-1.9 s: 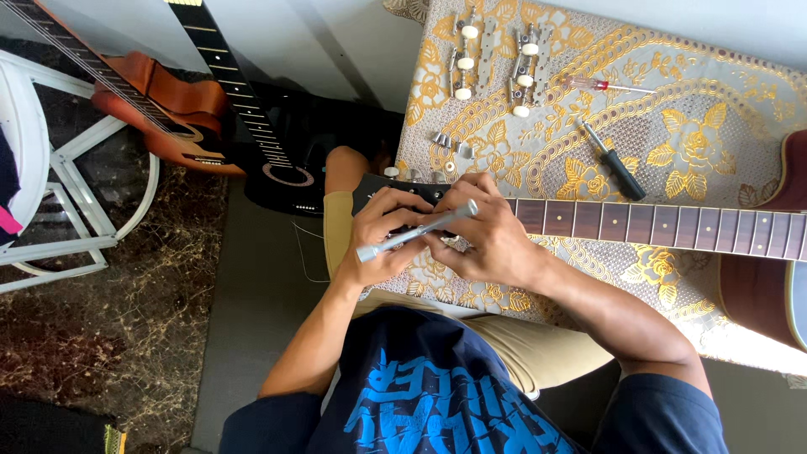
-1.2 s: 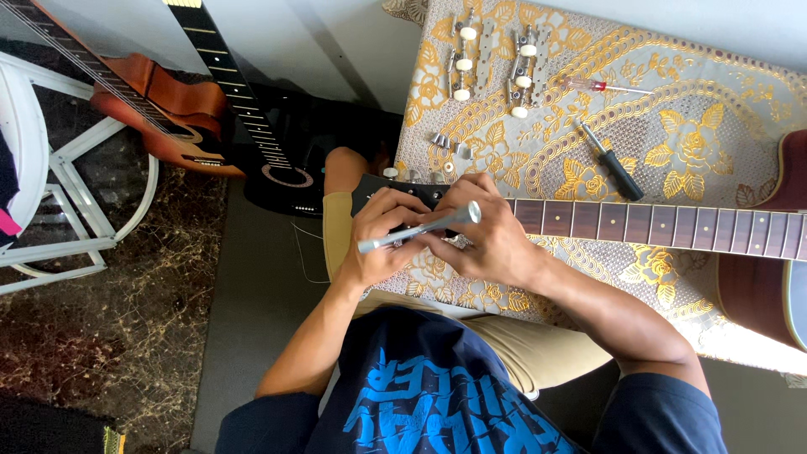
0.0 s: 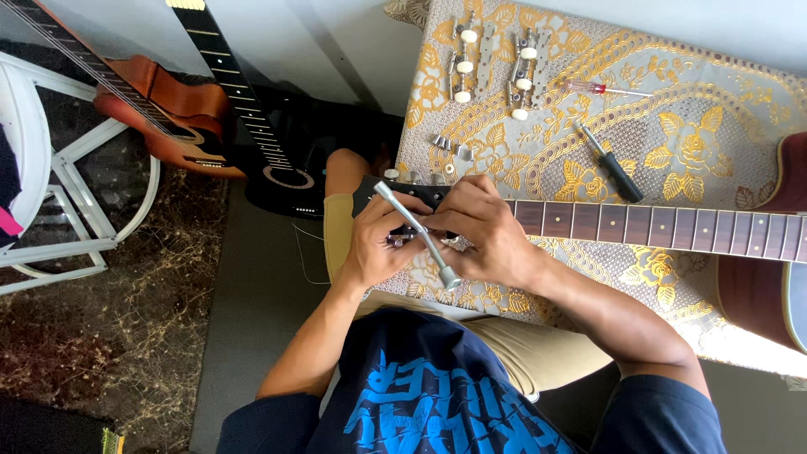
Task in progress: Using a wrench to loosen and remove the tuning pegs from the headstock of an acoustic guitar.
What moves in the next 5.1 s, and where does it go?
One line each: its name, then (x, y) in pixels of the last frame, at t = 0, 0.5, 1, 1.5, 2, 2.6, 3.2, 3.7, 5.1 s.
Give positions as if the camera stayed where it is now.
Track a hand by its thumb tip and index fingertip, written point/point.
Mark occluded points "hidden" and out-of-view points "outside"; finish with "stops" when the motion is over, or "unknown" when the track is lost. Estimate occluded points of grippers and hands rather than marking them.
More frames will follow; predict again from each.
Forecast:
silver Y-shaped socket wrench: (420, 231) (422, 229) (419, 227) (420, 230) (419, 231) (421, 231) (611, 180) (638, 163) (640, 160)
small metal tuning peg part: hidden hidden hidden hidden hidden hidden (432, 238) (439, 234) (477, 154)
left hand: (434, 230)/(428, 226) (436, 233)/(429, 227) (436, 233)/(434, 224) (441, 237)/(428, 224) (442, 239)/(419, 232) (434, 234)/(427, 226) (433, 233)/(437, 226) (442, 232)/(438, 227) (503, 164)/(488, 158)
right hand: (423, 232)/(426, 228) (422, 231)/(427, 229) (422, 230)/(429, 227) (424, 230)/(428, 231) (420, 235)/(423, 230) (422, 233)/(425, 230) (592, 187)/(585, 187) (625, 174)/(614, 173) (628, 175)/(621, 174)

